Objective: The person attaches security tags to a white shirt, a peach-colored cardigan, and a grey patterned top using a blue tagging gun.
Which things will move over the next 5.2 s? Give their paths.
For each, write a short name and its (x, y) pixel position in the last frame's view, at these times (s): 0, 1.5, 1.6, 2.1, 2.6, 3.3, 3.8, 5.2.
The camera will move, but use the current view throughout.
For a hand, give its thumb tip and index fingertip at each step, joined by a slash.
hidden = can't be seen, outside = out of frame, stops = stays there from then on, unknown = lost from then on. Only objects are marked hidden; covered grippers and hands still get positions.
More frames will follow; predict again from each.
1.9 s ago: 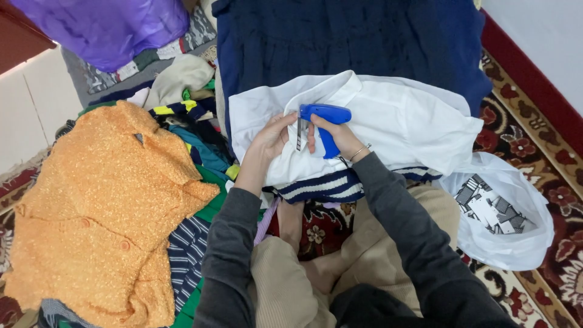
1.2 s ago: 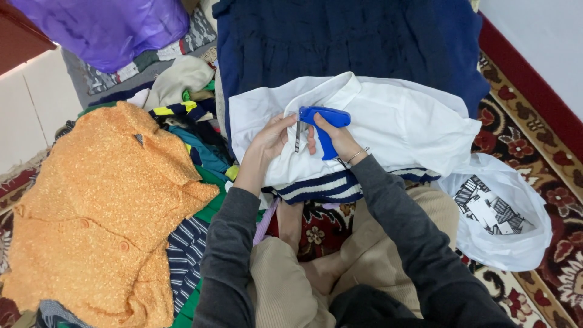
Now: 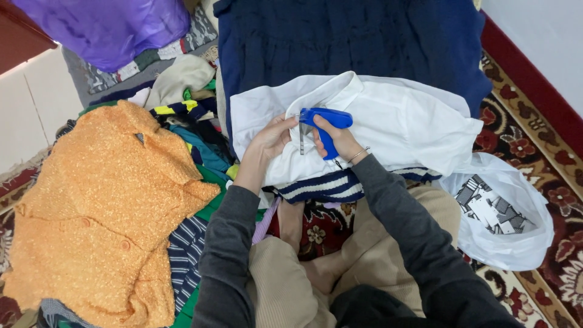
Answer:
black-and-white striped tag: (302, 138) (300, 137) (300, 135) (300, 132) (299, 131) (293, 128) (293, 130) (298, 132)
right hand: (310, 117)/(314, 139) (310, 117)/(313, 138) (311, 116)/(312, 137) (301, 117)/(305, 120) (306, 122)/(311, 120) (309, 117)/(311, 117) (311, 115)/(306, 126) (319, 114)/(312, 126)

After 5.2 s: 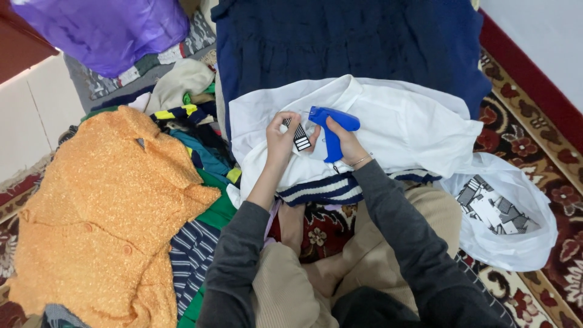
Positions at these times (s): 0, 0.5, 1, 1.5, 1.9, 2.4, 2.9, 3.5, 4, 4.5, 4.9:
blue tagging gun: (332, 126) (346, 123) (350, 121) (380, 126) (397, 109) (349, 132) (359, 116) (410, 105) (442, 94) (403, 103) (403, 104)
white collared shirt: (362, 136) (366, 137) (370, 136) (346, 138) (352, 134) (370, 133) (338, 140) (348, 130) (347, 134) (345, 134) (342, 134)
black-and-white striped tag: (298, 135) (297, 131) (297, 130) (295, 126) (300, 126) (305, 131) (308, 115) (300, 105) (307, 104) stops
left hand: (299, 114)/(299, 115) (293, 109)/(293, 109) (295, 115)/(297, 107) (290, 111)/(295, 103) (295, 114)/(289, 95) (299, 112)/(291, 96) (288, 105)/(300, 98) (292, 96)/(292, 80) (276, 120)/(262, 103) (268, 131)/(265, 135) (268, 126)/(262, 127)
right hand: (319, 117)/(312, 129) (346, 112)/(325, 131) (356, 110)/(333, 127) (387, 117)/(366, 120) (372, 115)/(375, 109) (322, 140)/(326, 120) (335, 121)/(339, 120) (382, 108)/(395, 91) (419, 101)/(440, 97) (389, 116)/(407, 101) (389, 120)/(403, 103)

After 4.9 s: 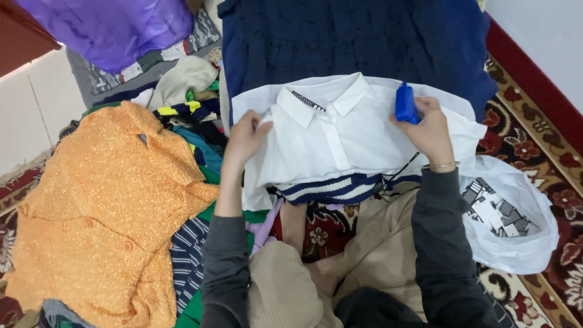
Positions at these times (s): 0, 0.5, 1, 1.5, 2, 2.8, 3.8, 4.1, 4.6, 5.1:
blue tagging gun: (405, 104) (419, 98) (405, 105) (411, 103) (432, 84) (398, 51) outside outside outside (394, 0)
white collared shirt: (344, 133) (345, 133) (346, 134) (346, 132) (347, 118) (353, 97) (343, 10) (340, 40) (341, 28) (342, 24)
left hand: (270, 124)/(264, 125) (256, 116)/(248, 110) (258, 122)/(251, 118) (261, 119)/(258, 117) (281, 114)/(265, 90) (306, 80)/(271, 53) outside outside outside (302, 51)/(298, 34)
right hand: (391, 119)/(406, 102) (398, 111)/(419, 95) (392, 122)/(407, 105) (395, 117)/(408, 106) (413, 99)/(432, 77) (399, 59)/(410, 24) outside outside outside outside

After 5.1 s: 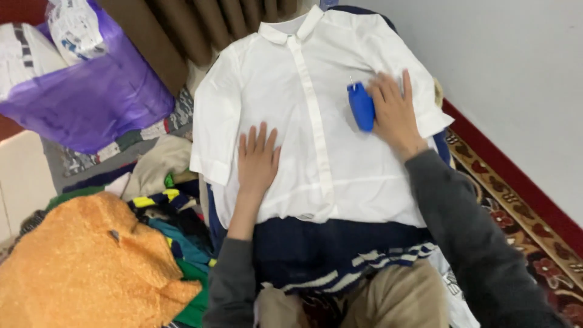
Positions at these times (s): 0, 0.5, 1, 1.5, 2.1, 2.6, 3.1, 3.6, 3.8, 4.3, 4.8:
blue tagging gun: (361, 107) (392, 183) (421, 199) (453, 213) (480, 212) (446, 216) (450, 215) (439, 217) (438, 222) (439, 223) (488, 228)
white collared shirt: (316, 123) (315, 123) (319, 137) (323, 139) (322, 146) (321, 144) (321, 144) (322, 145) (322, 146) stops
left hand: (280, 147)/(275, 130) (268, 193)/(251, 177) (241, 209)/(218, 208) (242, 216)/(234, 220) (225, 214)/(219, 202) (252, 225)/(236, 211) (257, 225)/(243, 209) (251, 229)/(254, 212) (252, 226)/(246, 226) (230, 229)/(239, 219) (230, 229)/(228, 216)
right hand: (370, 103)/(368, 91) (403, 195)/(402, 175) (420, 208)/(434, 196) (435, 213)/(461, 210) (457, 213)/(470, 210) (420, 219)/(450, 208) (427, 220)/(446, 219) (414, 226)/(436, 222) (414, 229)/(436, 227) (421, 229)/(432, 224) (456, 221)/(470, 225)

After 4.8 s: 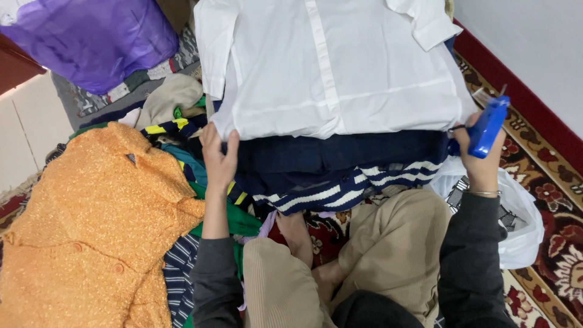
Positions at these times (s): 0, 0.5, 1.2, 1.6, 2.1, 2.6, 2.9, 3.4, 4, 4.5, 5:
blue tagging gun: (486, 128) (503, 121) (498, 148) (495, 146) (493, 148) (506, 159) (519, 156) (507, 162) (408, 177) (392, 186) (370, 197)
white collared shirt: (324, 59) (329, 75) (330, 76) (331, 78) (331, 80) (332, 80) stops
left hand: (235, 132)/(233, 122) (252, 142)/(251, 134) (254, 173)/(255, 141) (260, 183)/(260, 172) (260, 187)/(255, 188) (248, 201)/(257, 161) (234, 197)/(240, 162) (255, 173)/(227, 155) (333, 183)/(319, 184) (353, 172)/(349, 171) (344, 170)/(341, 169)
right hand: (456, 127)/(469, 127) (467, 123)/(484, 117) (461, 151)/(478, 140) (463, 148)/(481, 142) (460, 149)/(478, 142) (473, 153)/(489, 146) (496, 147)/(505, 146) (475, 156)/(489, 158) (377, 180)/(381, 173) (364, 193)/(367, 172) (352, 198)/(358, 175)

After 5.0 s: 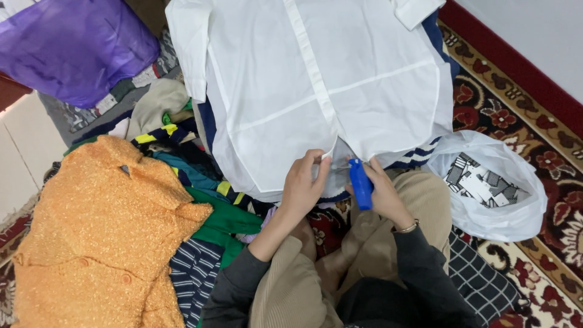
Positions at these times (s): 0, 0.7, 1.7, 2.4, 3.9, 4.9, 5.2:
blue tagging gun: (361, 184) (374, 184) (349, 133) (315, 131) (315, 140) (297, 168) (209, 218)
left hand: (330, 160)/(327, 160) (344, 167)/(341, 165) (344, 160)/(343, 136) (280, 144)/(279, 141) (253, 158)/(235, 140) (214, 192)/(199, 178) (146, 277)/(122, 283)
right hand: (343, 188)/(347, 163) (349, 193)/(347, 168) (339, 140)/(342, 110) (332, 138)/(313, 108) (328, 147)/(309, 115) (287, 169)/(300, 134) (193, 225)/(191, 199)

